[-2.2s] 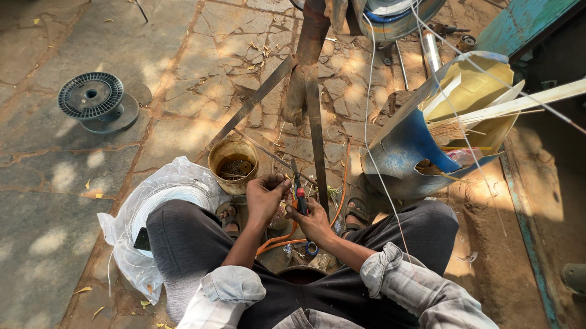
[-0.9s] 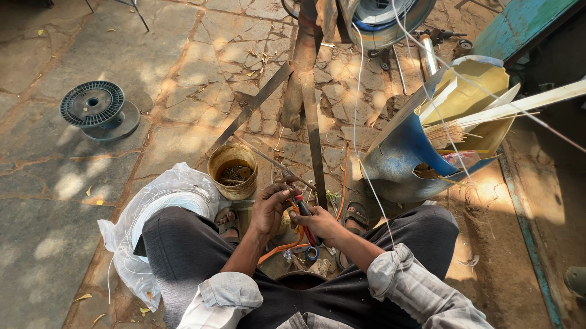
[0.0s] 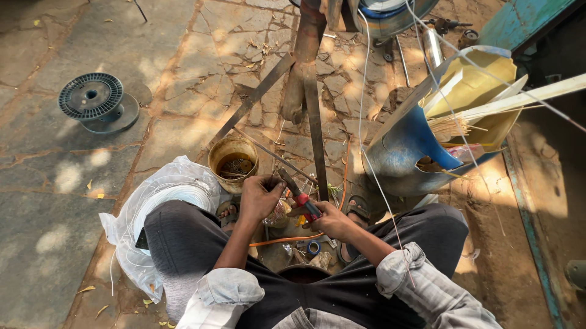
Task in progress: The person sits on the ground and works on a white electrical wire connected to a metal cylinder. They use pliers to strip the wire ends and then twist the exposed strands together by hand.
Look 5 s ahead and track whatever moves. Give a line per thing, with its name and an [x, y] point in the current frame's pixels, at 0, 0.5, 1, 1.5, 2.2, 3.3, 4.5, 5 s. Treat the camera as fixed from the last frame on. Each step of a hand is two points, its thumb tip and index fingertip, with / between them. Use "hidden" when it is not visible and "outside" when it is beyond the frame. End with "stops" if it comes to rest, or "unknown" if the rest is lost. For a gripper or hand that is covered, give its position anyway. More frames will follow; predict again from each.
red and black pliers: [301, 198] [305, 197] [307, 192] [299, 188] [304, 192] [300, 196] [348, 160] [311, 186]
left hand: [283, 183]/[283, 184] [285, 180]/[289, 187] [295, 182]/[280, 190] [293, 178]/[293, 171] [285, 178]/[286, 176] [279, 178]/[279, 175] [284, 174]/[270, 186] [280, 176]/[282, 179]
right hand: [311, 229]/[294, 211] [311, 220]/[304, 217] [317, 216]/[313, 197] [290, 207]/[290, 206] [290, 211]/[291, 210] [309, 227]/[297, 207] [339, 192]/[328, 164] [322, 217]/[301, 198]

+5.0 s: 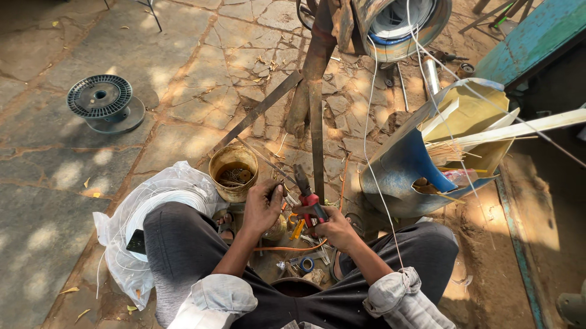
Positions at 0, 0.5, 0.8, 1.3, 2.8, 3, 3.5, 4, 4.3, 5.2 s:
red and black pliers: [309, 199] [305, 208] [304, 207] [305, 203] [374, 108] [380, 75] [378, 83] stops
orange electrical cable: [287, 249] [285, 248] [286, 245] [278, 249] [291, 263] [303, 261] [332, 257] [347, 264] [344, 261] [341, 266]
white electrical wire: [451, 134] [451, 134] [451, 134] [451, 134] [451, 134] [451, 134] [471, 139] [442, 140] [436, 140] [438, 147]
left hand: [280, 187]/[282, 191] [296, 199]/[289, 197] [295, 195]/[284, 202] [293, 190]/[293, 183] [288, 199]/[289, 199] [295, 202]/[297, 200] [302, 197]/[304, 200] [393, 206]/[389, 203] [410, 207]/[411, 204] [414, 204]/[412, 202]
right hand: [318, 231]/[299, 211] [316, 234]/[305, 227] [318, 230]/[309, 216] [297, 214]/[293, 213] [357, 123]/[353, 115] [357, 99]/[355, 87] [423, 158]/[477, 152] [426, 210]/[440, 209] [417, 218]/[436, 218] [434, 213]/[434, 203]

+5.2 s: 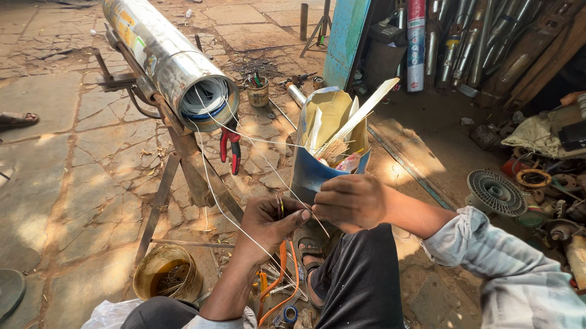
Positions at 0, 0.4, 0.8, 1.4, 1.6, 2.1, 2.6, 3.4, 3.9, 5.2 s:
orange electrical cable: [284, 302] [281, 303] [283, 302] [284, 301] [286, 300] [290, 299] [288, 298] [277, 300] [279, 305] [257, 323]
white electrical wire: [277, 173] [269, 172] [263, 169] [263, 166] [269, 166] [264, 169] [264, 171] [259, 170] [250, 165] [221, 146]
left hand: [307, 213]/[307, 212] [302, 213]/[302, 213] [298, 214]/[299, 211] [298, 213]/[296, 212] [301, 215]/[299, 211] [295, 217]/[293, 214] [297, 216]/[295, 214] [294, 214]/[293, 214] [293, 219]/[290, 216] [234, 233]/[232, 231]
right hand: [320, 212]/[315, 206] [318, 215]/[315, 198] [316, 226]/[313, 217] [319, 219]/[313, 202] [312, 213]/[307, 207] [312, 208]/[316, 212] [326, 223]/[312, 205] [314, 220]/[311, 216] [302, 216]/[306, 214] [258, 217]/[244, 211]

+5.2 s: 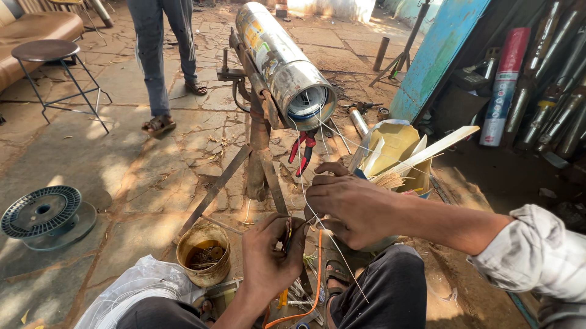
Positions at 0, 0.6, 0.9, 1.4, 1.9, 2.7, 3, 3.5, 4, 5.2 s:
red and black pliers: [305, 143] [305, 143] [305, 143] [305, 143] [305, 143] [305, 143] [305, 143] [305, 143] [339, 188] [342, 256]
white electrical wire: [325, 148] [324, 149] [323, 148] [324, 150] [323, 151] [323, 154] [322, 152] [324, 172] [326, 168] [327, 178]
left hand: [301, 228]/[300, 225] [297, 226]/[298, 223] [294, 224]/[295, 222] [293, 224]/[295, 222] [296, 224]/[298, 223] [297, 227]/[297, 229] [298, 225]/[298, 227] [302, 231]/[303, 231] [301, 231]/[301, 231] [310, 239]/[309, 234]
right hand: [325, 220]/[312, 211] [313, 219]/[306, 211] [321, 219]/[311, 216] [313, 222]/[305, 209] [318, 220]/[315, 216] [319, 221]/[309, 214] [318, 221]/[307, 216] [316, 161]/[330, 150] [325, 205]/[327, 191] [342, 281]/[338, 272]

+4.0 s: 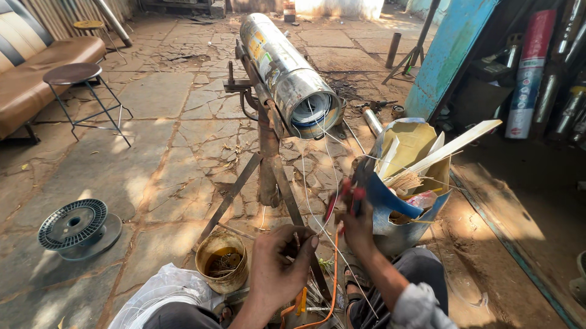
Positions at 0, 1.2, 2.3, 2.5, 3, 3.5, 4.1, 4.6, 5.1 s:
red and black pliers: [352, 192] [357, 263] [322, 140] [317, 152] stops
orange electrical cable: [320, 322] [320, 317] [326, 316] [352, 313] [365, 238] [350, 217] [333, 311] [327, 305] [327, 308]
white electrical wire: [335, 174] [337, 184] [347, 187] [345, 197] [365, 196] [363, 185] [332, 174] [339, 175] [332, 176]
white electrical wire: [350, 148] [350, 148] [350, 148] [350, 148] [380, 169] [369, 148] [354, 159] [366, 157] [360, 161]
left hand: [313, 239]/[313, 239] [322, 246]/[321, 242] [358, 269]/[350, 256] [370, 284]/[364, 271] [400, 289]/[401, 280] [349, 242]/[347, 235] [356, 230]/[347, 230] [359, 224]/[360, 212] [355, 219]/[355, 211]
right hand: [339, 210]/[340, 195] [359, 288]/[354, 278] [306, 154]/[306, 145] [314, 171]/[322, 155] [412, 187]/[426, 176] [407, 210]/[414, 198] [372, 225]/[370, 223] [378, 231]/[377, 227] [383, 217]/[378, 210]

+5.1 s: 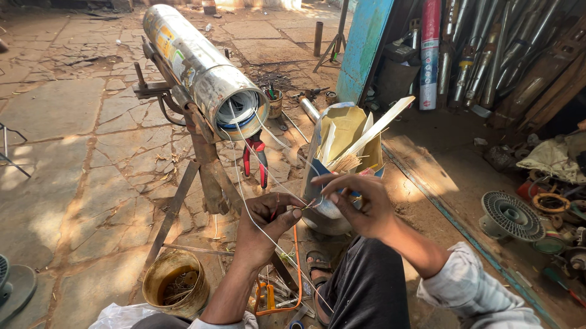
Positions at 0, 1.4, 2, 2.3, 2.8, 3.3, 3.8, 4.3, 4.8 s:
orange electrical cable: [288, 309] [284, 313] [285, 314] [282, 314] [282, 314] [283, 314] [281, 316] [274, 322] [273, 324]
white electrical wire: [272, 174] [274, 169] [276, 169] [273, 170] [279, 176] [278, 176] [274, 174] [262, 176] [262, 138]
white electrical wire: [297, 154] [291, 155] [291, 156] [289, 156] [290, 157] [290, 156] [288, 156] [284, 155] [291, 206]
left hand: [301, 213]/[301, 204] [303, 219]/[304, 209] [301, 219]/[300, 210] [299, 219]/[299, 208] [299, 219]/[299, 210] [300, 217]/[298, 211] [299, 218]/[297, 214] [293, 216]/[290, 210] [262, 211]/[261, 208]
right hand: [327, 205]/[321, 200] [321, 220]/[308, 200] [311, 211]/[315, 211] [314, 221]/[314, 201] [318, 223]/[313, 211] [324, 222]/[314, 205] [317, 224]/[312, 209] [308, 198]/[293, 188] [284, 199]/[268, 192]

